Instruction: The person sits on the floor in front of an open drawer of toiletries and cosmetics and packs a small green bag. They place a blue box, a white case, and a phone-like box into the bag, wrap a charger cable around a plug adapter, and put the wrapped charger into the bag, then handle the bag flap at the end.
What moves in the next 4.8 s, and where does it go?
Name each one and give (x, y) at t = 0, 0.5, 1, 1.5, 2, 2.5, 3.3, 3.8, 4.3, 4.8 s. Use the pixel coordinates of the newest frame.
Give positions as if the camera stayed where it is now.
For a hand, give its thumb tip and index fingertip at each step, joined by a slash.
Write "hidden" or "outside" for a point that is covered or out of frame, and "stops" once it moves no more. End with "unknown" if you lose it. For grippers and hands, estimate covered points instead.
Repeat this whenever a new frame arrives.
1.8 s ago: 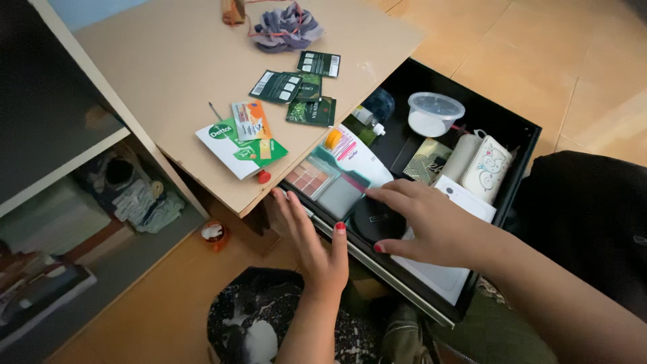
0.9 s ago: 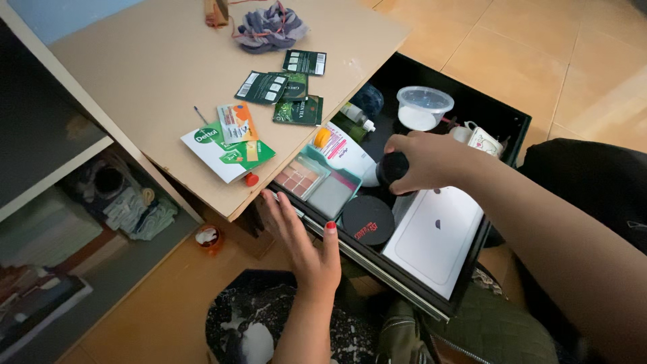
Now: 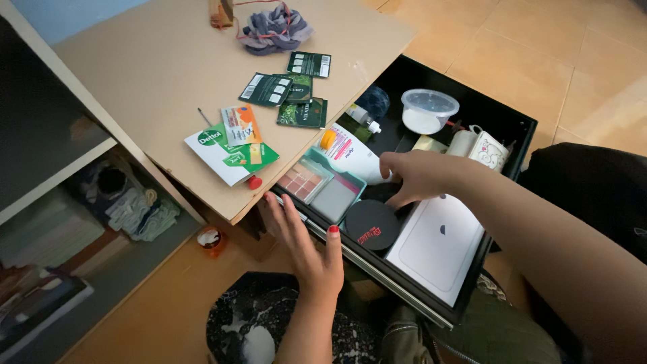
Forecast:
small olive green bag: (465, 334) (465, 334) (465, 334) (465, 334) (465, 334) (465, 334) outside outside outside outside
left hand: (333, 226)/(281, 195) (330, 227)/(281, 196) (331, 228)/(281, 195) (332, 229)/(281, 198) (329, 228)/(279, 197) (381, 297)/(338, 267) outside (536, 353)/(574, 343) (537, 355)/(577, 345) outside/(621, 352)
right hand: (396, 208)/(393, 177) (395, 213)/(409, 206) (394, 212)/(404, 198) (389, 166)/(395, 155) (392, 179)/(383, 155) (550, 276)/(545, 249) outside outside outside outside

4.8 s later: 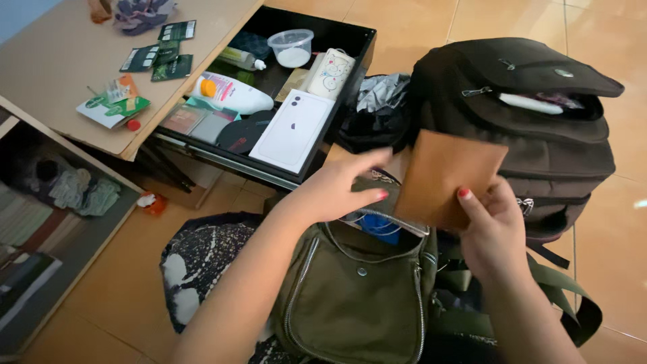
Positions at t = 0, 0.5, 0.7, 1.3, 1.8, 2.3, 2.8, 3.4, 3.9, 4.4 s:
brown leather snap pouch: (449, 182) (356, 154) (333, 140) (292, 146) (296, 148) (311, 167) outside outside outside (112, 90)
flat blue packet: (380, 226) (380, 226) (380, 226) (369, 231) (394, 239) (378, 182) outside outside outside (156, 39)
left hand: (381, 198)/(389, 159) (346, 159)/(346, 144) (324, 146)/(322, 132) (284, 149)/(283, 134) (285, 149)/(282, 132) (310, 175)/(318, 155) (52, 97)/(74, 97) outside outside (112, 96)/(116, 103)
right hand: (464, 192)/(465, 179) (396, 248)/(387, 243) (376, 268)/(382, 252) (360, 270)/(381, 241) (417, 247)/(417, 232) (392, 200)/(383, 170) (163, 54)/(137, 66) outside outside (214, 63)/(214, 60)

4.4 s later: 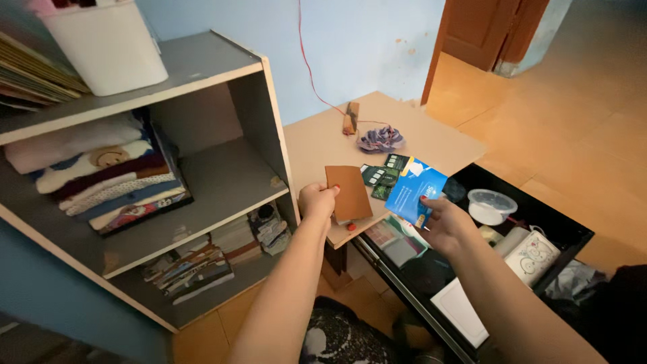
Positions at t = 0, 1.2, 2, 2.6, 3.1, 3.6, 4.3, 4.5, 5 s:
brown leather snap pouch: (349, 193) (502, 256) (521, 246) (515, 253) hidden hidden hidden hidden hidden
flat blue packet: (416, 192) (520, 283) (635, 315) (544, 220) (323, 77) (227, 64) (235, 51) (231, 47) (214, 51)
white cosmetics organizer: (106, 49) (106, 49) (106, 49) (106, 49) (106, 49) (118, 44) (136, 47) (149, 42) (158, 35)
small pink organizer drawer: hidden hidden hidden hidden hidden hidden (155, 39) (171, 39) (179, 32)
left hand: (337, 187)/(336, 192) (477, 224)/(502, 237) (489, 239)/(491, 236) (427, 163)/(423, 158) (211, 55)/(198, 32) (145, 42)/outside (125, 46)/(108, 3) (116, 41)/(107, 6) outside
right hand: (425, 199)/(423, 195) (512, 254)/(495, 258) (624, 287)/(606, 284) (550, 209)/(538, 212) (347, 84)/(341, 61) (247, 64)/(249, 41) (255, 55)/(256, 30) (246, 53)/(256, 27) (225, 54)/(239, 54)

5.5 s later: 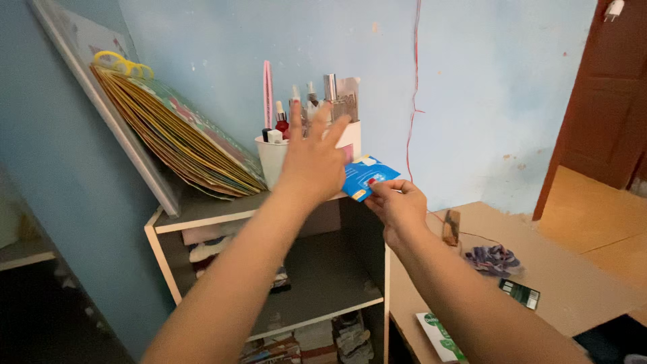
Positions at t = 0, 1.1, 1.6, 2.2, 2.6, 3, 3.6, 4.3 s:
flat blue packet: (366, 178) (377, 158) (340, 156) (337, 156) (344, 159) (341, 159) (345, 152) (351, 154)
small pink organizer drawer: (346, 155) (352, 176) stops
left hand: (347, 160)/(336, 153) (338, 181)/(337, 152) (312, 179)/(306, 164) (316, 185)/(318, 153) (319, 190)/(316, 165) (330, 189)/(325, 161) (335, 168)/(327, 155) (328, 163)/(331, 160)
right hand: (375, 184)/(383, 185) (410, 147)/(402, 150) (361, 140)/(360, 148) (354, 149)/(351, 150) (358, 145)/(358, 147) (360, 160)/(351, 159) (372, 141)/(365, 140) (370, 152)/(357, 143)

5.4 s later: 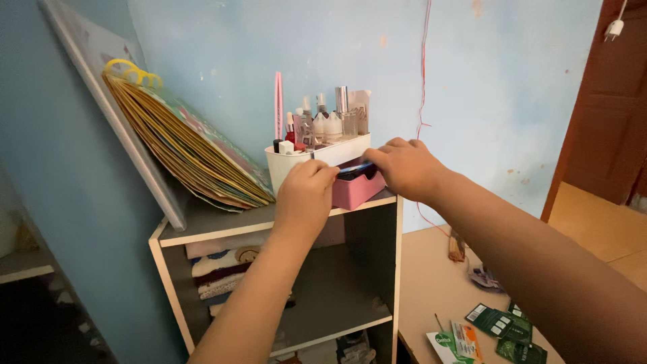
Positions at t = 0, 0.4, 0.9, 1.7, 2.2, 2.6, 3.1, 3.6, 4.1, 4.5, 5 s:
flat blue packet: (355, 168) (355, 163) (352, 167) (374, 196) (362, 188) (434, 215) (466, 225) (494, 241) (490, 242) outside outside
white cosmetics organizer: (317, 164) (317, 164) (317, 164) (320, 172) (318, 171) (323, 172) (319, 165) (282, 165) (280, 168) (280, 168) hidden
small pink organizer drawer: (359, 188) (359, 188) (359, 188) (344, 188) (331, 184) (340, 182) (337, 172) hidden hidden hidden hidden
left hand: (332, 177)/(337, 171) (352, 190)/(337, 175) (351, 195)/(337, 182) (336, 200)/(287, 146) (324, 197)/(292, 149) (314, 179)/(294, 154) (318, 166)/(301, 147) (297, 150)/(300, 143) (351, 165)/(337, 145) (540, 330)/(531, 299) outside
right hand: (386, 170)/(367, 161) (380, 158)/(366, 159) (381, 167)/(366, 163) (387, 189)/(364, 181) (379, 179)/(355, 177) (454, 208)/(427, 213) (493, 224)/(464, 217) (520, 237)/(495, 240) (519, 241)/(502, 244) outside outside

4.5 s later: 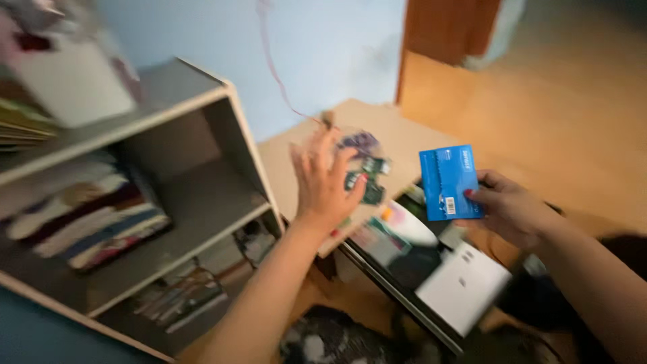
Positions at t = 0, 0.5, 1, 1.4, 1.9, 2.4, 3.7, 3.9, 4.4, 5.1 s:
brown leather snap pouch: (495, 243) (495, 243) (495, 243) (495, 243) (495, 243) (494, 253) (419, 226) (415, 225) stops
flat blue packet: (451, 183) (516, 226) (450, 220) (442, 216) (472, 196) (499, 233) (463, 213) (457, 226) stops
left hand: (363, 176)/(351, 152) (457, 295)/(443, 260) (434, 274)/(432, 257) (413, 263)/(417, 246) (432, 260)/(426, 237) (473, 225)/(475, 228) (407, 237)/(411, 229) (406, 234)/(410, 228) stops
right hand: (467, 189)/(457, 179) (540, 237)/(532, 226) (469, 215)/(456, 209) (449, 204)/(439, 202) (491, 189)/(480, 183) (516, 218)/(489, 215) (473, 199)/(463, 199) (464, 211)/(453, 210) (476, 215)/(460, 213) (470, 212)/(448, 216)

